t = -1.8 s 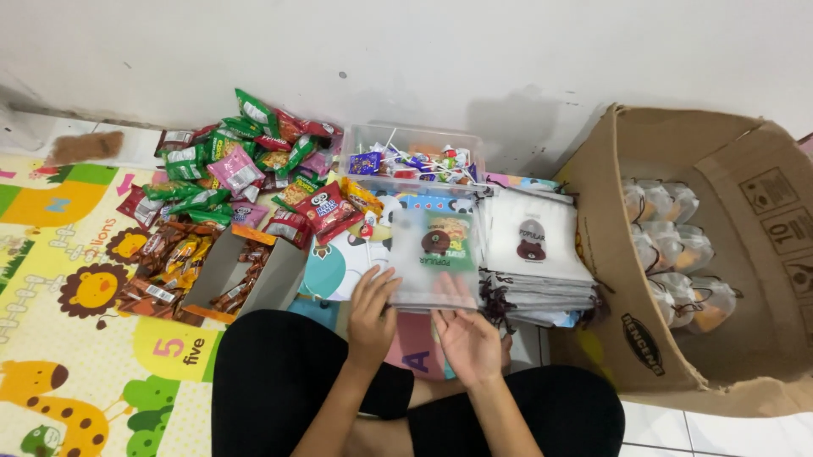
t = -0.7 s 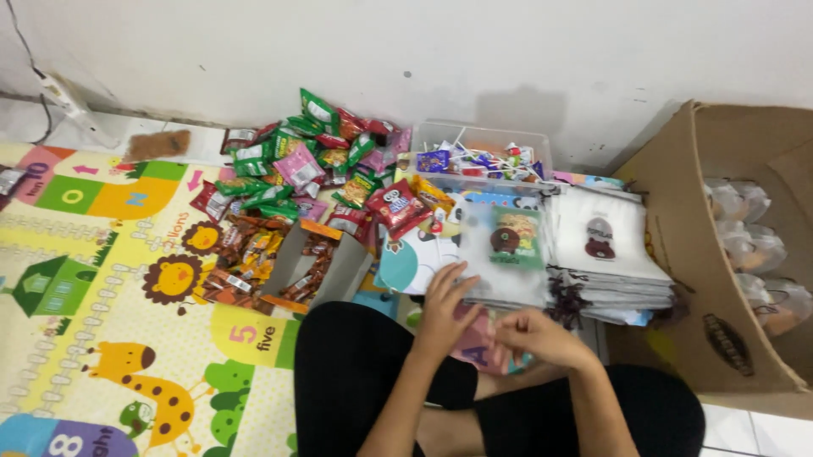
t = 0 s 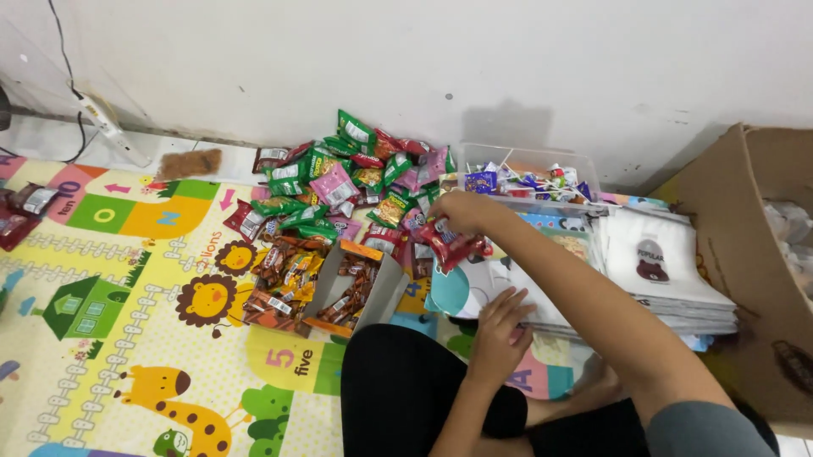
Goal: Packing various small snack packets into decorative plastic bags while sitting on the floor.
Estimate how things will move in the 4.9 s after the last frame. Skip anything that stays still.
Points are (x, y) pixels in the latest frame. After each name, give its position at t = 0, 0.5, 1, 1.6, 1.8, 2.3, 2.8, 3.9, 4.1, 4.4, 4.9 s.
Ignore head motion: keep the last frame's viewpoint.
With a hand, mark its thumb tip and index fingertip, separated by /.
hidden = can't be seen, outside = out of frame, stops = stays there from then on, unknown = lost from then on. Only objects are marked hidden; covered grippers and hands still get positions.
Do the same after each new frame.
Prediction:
red Good Time cookie packet: (451, 241) (510, 279) (562, 379) (547, 305) (543, 301) (531, 284) (533, 273) (532, 278) (530, 278) (547, 274) hidden
left hand: (529, 332)/(533, 311) (536, 334)/(538, 323) (540, 336)/(547, 323) (543, 342)/(551, 320) (542, 340)/(553, 321) (541, 338)/(554, 317) (559, 345)/(560, 320) (546, 344)/(558, 311) (555, 354)/(565, 320) (576, 317)/(566, 284) (575, 280)/(559, 247)
right hand: (455, 226)/(432, 217) (536, 295)/(539, 288) (593, 391)/(589, 380) (578, 347)/(566, 339) (572, 342)/(563, 335) (561, 332)/(565, 328) (567, 312)/(550, 302) (569, 314)/(546, 298) (562, 310)/(541, 297) (554, 346)/(555, 334) (583, 326)/(566, 310)

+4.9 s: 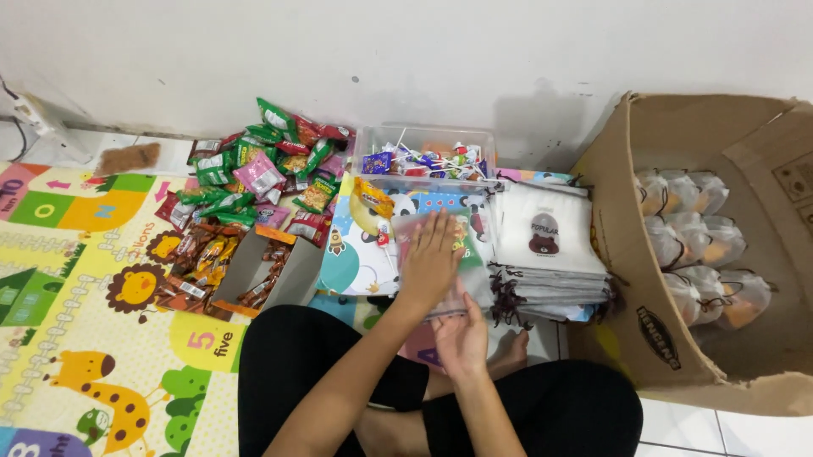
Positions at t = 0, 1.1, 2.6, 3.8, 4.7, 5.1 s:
red and white lollipop: (384, 237) (384, 237) (467, 293) hidden hidden hidden
left hand: (464, 249)/(453, 218) (424, 298)/(417, 270) (438, 309)/(447, 296) (437, 318)/(446, 304) (424, 305)/(415, 272) (431, 305)/(414, 282)
right hand: (467, 292)/(456, 278) (422, 304)/(422, 316) (480, 319)/(483, 309) (474, 296)/(474, 283) (420, 254)/(420, 259) (383, 209)/(390, 208)

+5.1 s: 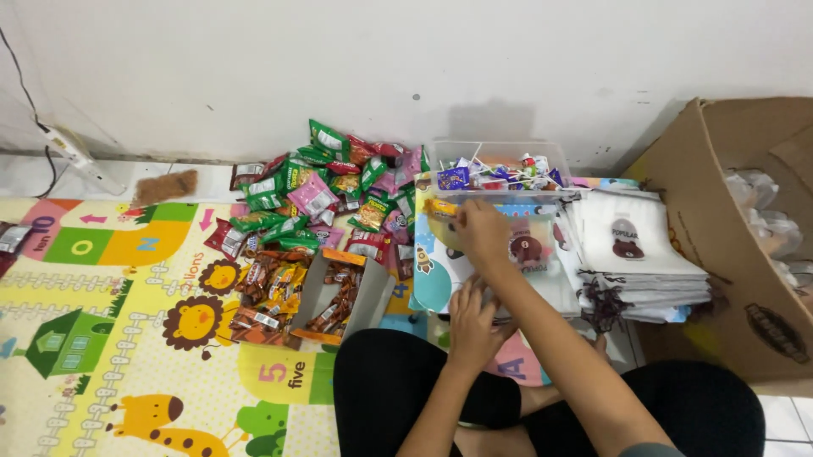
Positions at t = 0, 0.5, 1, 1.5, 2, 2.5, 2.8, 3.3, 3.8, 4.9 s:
frosted bear-print drawstring bag with snacks: (531, 260) (526, 258) (528, 260) (522, 264) (523, 267) (519, 264) (517, 264) (514, 262) (487, 267) (488, 262)
yellow snack packet: (443, 209) (525, 328) (538, 328) (530, 288) (524, 281) (508, 274) (506, 278) hidden hidden hidden
left hand: (525, 320)/(504, 297) (512, 325)/(513, 311) (515, 313)/(524, 304) (518, 320)/(527, 312) (499, 318)/(516, 312) (491, 317)/(506, 312) (475, 310)/(490, 307) (398, 294)/(405, 283) (382, 298)/(377, 280) (463, 310)/(469, 300)
right hand: (454, 225)/(464, 224) (540, 338)/(527, 308) (548, 336)/(558, 317) (516, 310)/(524, 297) (562, 319)/(550, 338) (576, 318)/(565, 319) (568, 321)/(561, 317) (634, 320)/(633, 315) (536, 314)/(541, 288) (525, 319)/(544, 291)

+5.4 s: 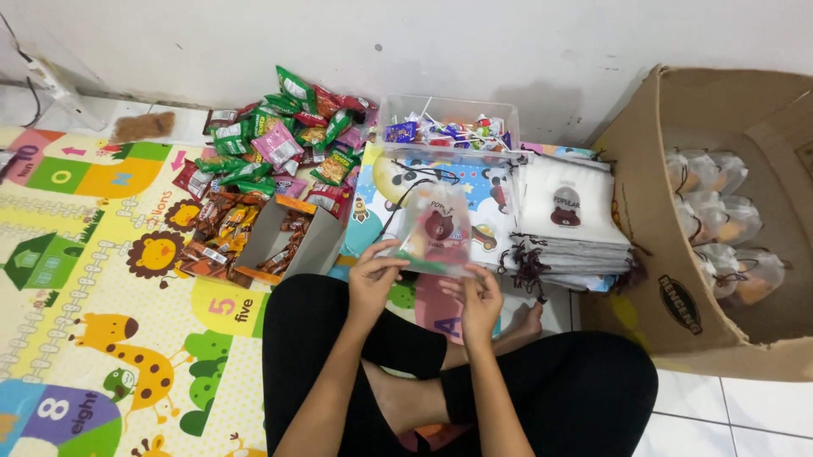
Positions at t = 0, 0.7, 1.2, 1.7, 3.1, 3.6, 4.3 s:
frosted bear-print drawstring bag with snacks: (436, 231) (440, 233) (439, 234) (439, 240) outside (723, 267) (714, 281)
left hand: (398, 265)/(405, 258) (369, 248)/(368, 235) (394, 253)/(393, 251) (391, 252)/(389, 246) (440, 227)/(442, 220) (444, 232)/(449, 223) (447, 229)/(450, 221)
right hand: (468, 278)/(469, 262) (467, 280)/(463, 275) (465, 282)/(466, 275) (461, 286)/(474, 274) outside (746, 263)/(746, 263) (731, 278)/(747, 288)

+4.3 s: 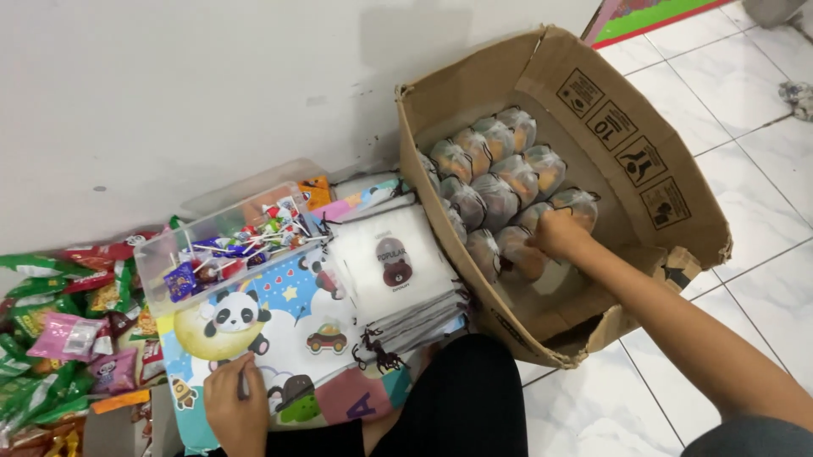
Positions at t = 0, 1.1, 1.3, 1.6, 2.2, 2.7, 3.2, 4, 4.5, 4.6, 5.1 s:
frosted bear-print drawstring bag with snacks: (522, 251) (506, 245) (512, 249) stops
empty frosted bear-print drawstring bag: (394, 261) (394, 261) (394, 261) (388, 261) (337, 204) (256, 294) (291, 340) (293, 331) (294, 315) stops
left hand: (250, 367)/(248, 357) (249, 367)/(247, 356) (247, 369)/(244, 358) (234, 374)/(237, 364) (234, 377)/(236, 368) (282, 427)/(286, 399) (258, 412)/(268, 416) (266, 404)/(274, 402) (255, 408)/(266, 403) (240, 416)/(250, 411) (84, 451)/(109, 442)
right hand: (533, 241)/(548, 243) (518, 256)/(499, 251) (487, 222)/(479, 217) (377, 244)/(369, 232) (354, 193)/(354, 180) (304, 351)/(308, 344) (277, 403)/(292, 406) (290, 380)/(294, 377) (260, 352)/(271, 314) (261, 351)/(272, 313) (264, 337)/(271, 300)

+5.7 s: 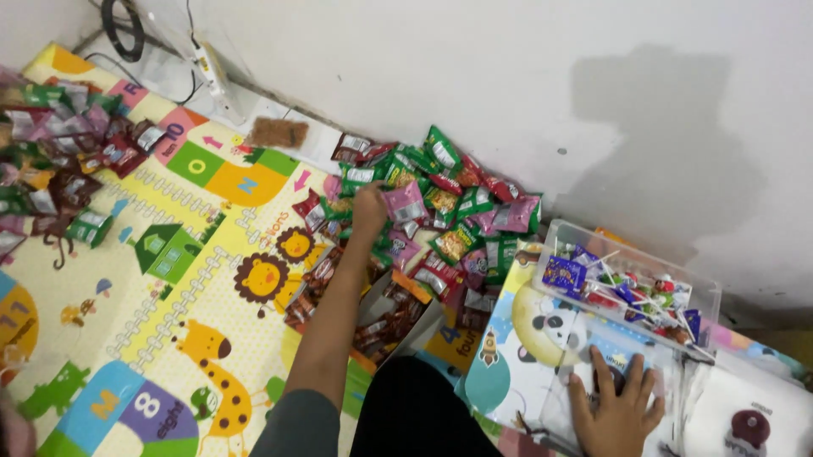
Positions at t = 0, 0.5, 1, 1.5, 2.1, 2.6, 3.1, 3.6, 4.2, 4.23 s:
empty frosted bear-print drawstring bag: (612, 385) (611, 376) (611, 382) (608, 386) (594, 396) stops
red Garuda Rosta peanut packet: hidden hidden (420, 206) (460, 307) (526, 423) (493, 383) (494, 389) (486, 378) stops
pink Hello Panda packet: (404, 203) (461, 285) (461, 285) (461, 285) (461, 285) (461, 285) (461, 285) (465, 267) (461, 289) (467, 293)
left hand: (378, 201)/(381, 185) (388, 199)/(390, 187) (426, 208)/(416, 203) (457, 285)/(456, 291) (503, 426)/(495, 397) (460, 394)/(459, 388) (423, 374)/(429, 373) (457, 292)/(461, 270) (471, 311)/(441, 251) (477, 318)/(449, 254)
right hand: (571, 379)/(596, 353) (570, 375)/(596, 349) (572, 373)/(594, 348) (633, 390)/(648, 369) (562, 456)/(566, 445) (510, 442)/(518, 419) (484, 419)/(497, 386) outside/(524, 439) outside/(528, 442) (532, 456)/(525, 440)

